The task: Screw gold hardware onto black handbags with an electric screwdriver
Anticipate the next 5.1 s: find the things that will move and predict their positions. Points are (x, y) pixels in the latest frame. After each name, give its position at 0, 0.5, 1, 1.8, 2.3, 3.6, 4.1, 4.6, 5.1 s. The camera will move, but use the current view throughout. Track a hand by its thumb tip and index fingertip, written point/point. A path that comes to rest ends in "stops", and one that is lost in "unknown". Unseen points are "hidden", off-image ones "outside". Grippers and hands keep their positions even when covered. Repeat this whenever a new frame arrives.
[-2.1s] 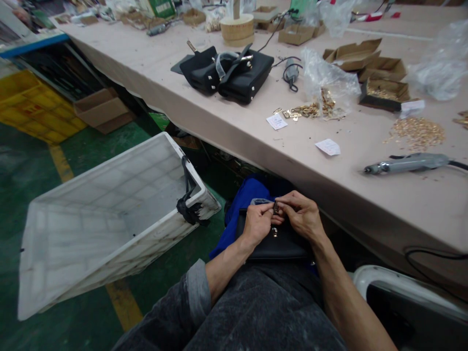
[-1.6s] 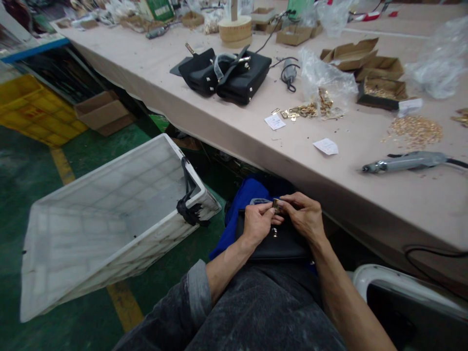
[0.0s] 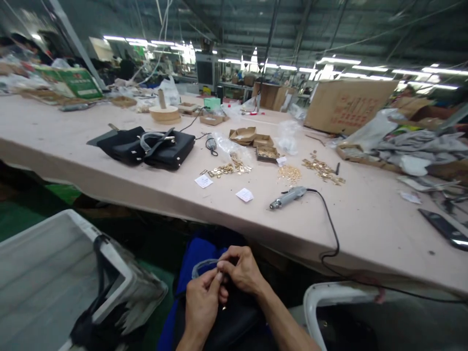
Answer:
black handbag with gold clasp: (233, 314) (239, 299) (240, 298) (242, 292) stops
grey corded electric screwdriver: (288, 197) (289, 196) (296, 193) (341, 178) (316, 182) stops
right hand: (219, 263)/(219, 267) (291, 192)/(298, 195) (305, 182)/(307, 187) (342, 165)/(341, 169) (319, 169)/(321, 176) (309, 174)/(317, 178) stops

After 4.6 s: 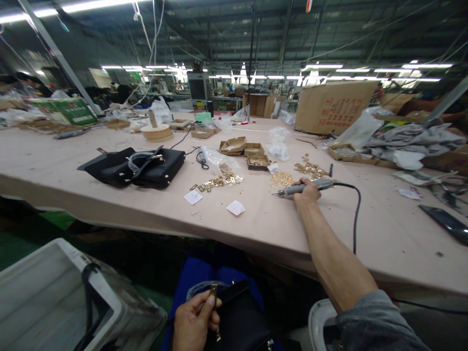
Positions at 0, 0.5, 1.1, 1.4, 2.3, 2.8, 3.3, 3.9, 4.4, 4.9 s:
black handbag with gold clasp: (238, 316) (237, 316) (238, 318) (238, 318) (224, 347) (220, 350) outside outside outside outside
grey corded electric screwdriver: (305, 186) (305, 187) (305, 186) (305, 186) (258, 259) (232, 274) (226, 278) (220, 282) (218, 285) (241, 286)
left hand: (217, 293)/(218, 299) (217, 293)/(218, 299) (218, 293)/(219, 301) (217, 294)/(218, 301) (213, 298)/(219, 301) (210, 300)/(217, 305) (209, 301)/(216, 308) (207, 305)/(214, 315) (207, 310)/(213, 318) (205, 303)/(213, 312)
right hand: (301, 179)/(311, 183) (300, 180)/(310, 183) (301, 180)/(310, 182) (301, 180)/(310, 182) (244, 251)/(252, 247) (214, 267)/(222, 264) (206, 271)/(213, 270) (193, 282)/(203, 281) (188, 290)/(203, 284) (221, 267)/(228, 270)

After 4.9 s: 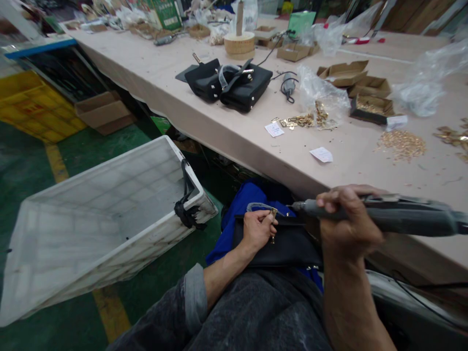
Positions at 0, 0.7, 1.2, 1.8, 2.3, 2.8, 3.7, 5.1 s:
black handbag with gold clasp: (278, 246) (291, 241) (294, 235) stops
grey corded electric screwdriver: (369, 214) outside outside outside outside outside outside outside
left hand: (276, 214)/(279, 222) (282, 216)/(278, 213) (285, 215)/(277, 212) stops
right hand: (343, 190)/(347, 196) outside outside outside outside outside outside outside

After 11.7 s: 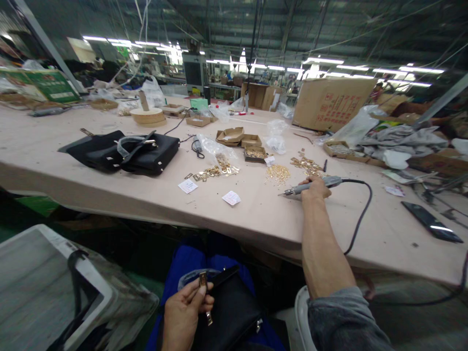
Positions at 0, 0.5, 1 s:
black handbag with gold clasp: (227, 303) (227, 304) (219, 319)

